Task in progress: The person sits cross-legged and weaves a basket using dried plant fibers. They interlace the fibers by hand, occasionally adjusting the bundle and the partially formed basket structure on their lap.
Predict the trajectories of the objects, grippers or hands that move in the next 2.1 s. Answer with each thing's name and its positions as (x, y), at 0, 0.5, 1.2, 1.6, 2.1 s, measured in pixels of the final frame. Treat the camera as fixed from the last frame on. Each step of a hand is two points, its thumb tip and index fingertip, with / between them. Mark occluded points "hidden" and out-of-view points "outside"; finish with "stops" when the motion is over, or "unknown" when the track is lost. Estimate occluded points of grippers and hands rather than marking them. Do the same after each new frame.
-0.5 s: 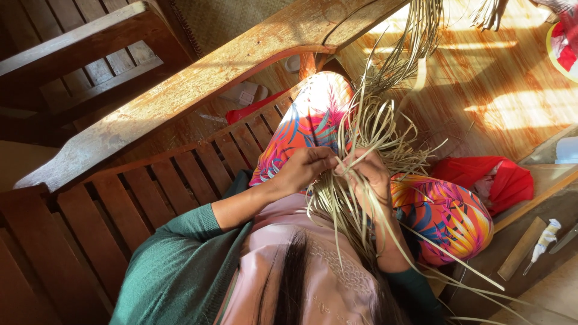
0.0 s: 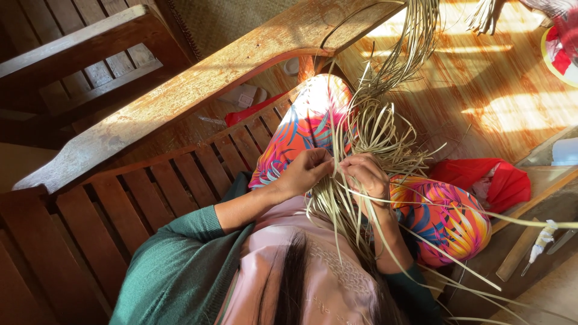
left hand: (335, 166)/(334, 171) (343, 179)/(338, 177) (338, 167)/(343, 166) (330, 162)/(332, 164) (340, 170)/(336, 165)
right hand: (338, 167)/(341, 174) (347, 161)/(347, 163) (346, 162)/(350, 160) (338, 170)/(335, 170) (348, 157)/(344, 156)

